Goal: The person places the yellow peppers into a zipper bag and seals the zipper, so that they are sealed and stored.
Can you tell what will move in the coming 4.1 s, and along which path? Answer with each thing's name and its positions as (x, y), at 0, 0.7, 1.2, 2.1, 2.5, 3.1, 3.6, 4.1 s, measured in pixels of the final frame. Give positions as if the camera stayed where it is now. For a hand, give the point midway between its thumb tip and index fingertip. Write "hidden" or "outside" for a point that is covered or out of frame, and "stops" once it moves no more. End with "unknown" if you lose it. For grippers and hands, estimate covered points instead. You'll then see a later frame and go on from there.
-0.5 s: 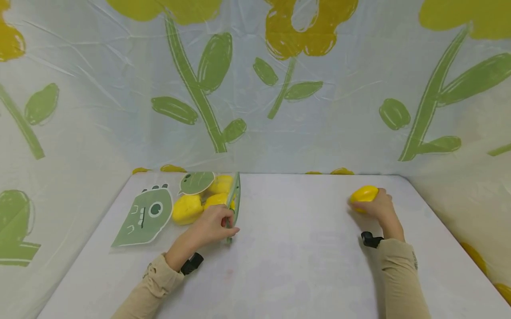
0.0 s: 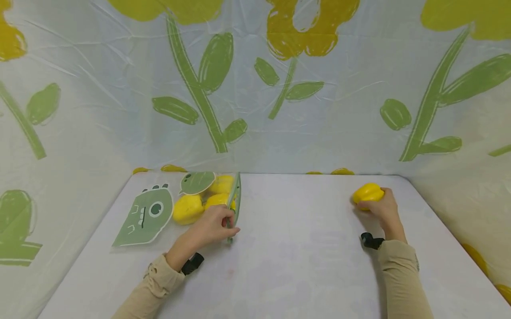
yellow bell pepper: (367, 195) (356, 164) (316, 152) (253, 192) (245, 198) (236, 200) (237, 203) (228, 199)
right hand: (374, 198) (359, 167) (318, 155) (254, 195) (246, 202) (240, 201) (250, 204) (245, 205)

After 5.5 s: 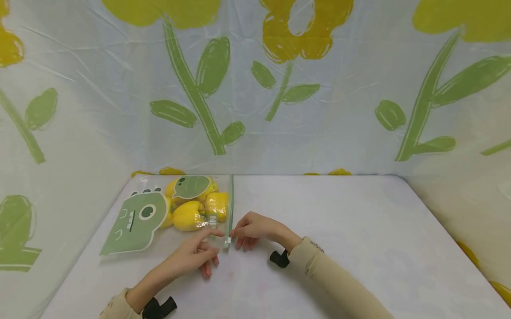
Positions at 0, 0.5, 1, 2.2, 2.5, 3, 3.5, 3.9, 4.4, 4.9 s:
left hand: (224, 244) (224, 236) (224, 246) (223, 242) (224, 244) (225, 247) (228, 242) (230, 243) (133, 201) (133, 224)
right hand: (234, 240) (226, 244) (227, 251) (231, 221) (233, 210) (239, 183) (237, 195) (236, 210) stops

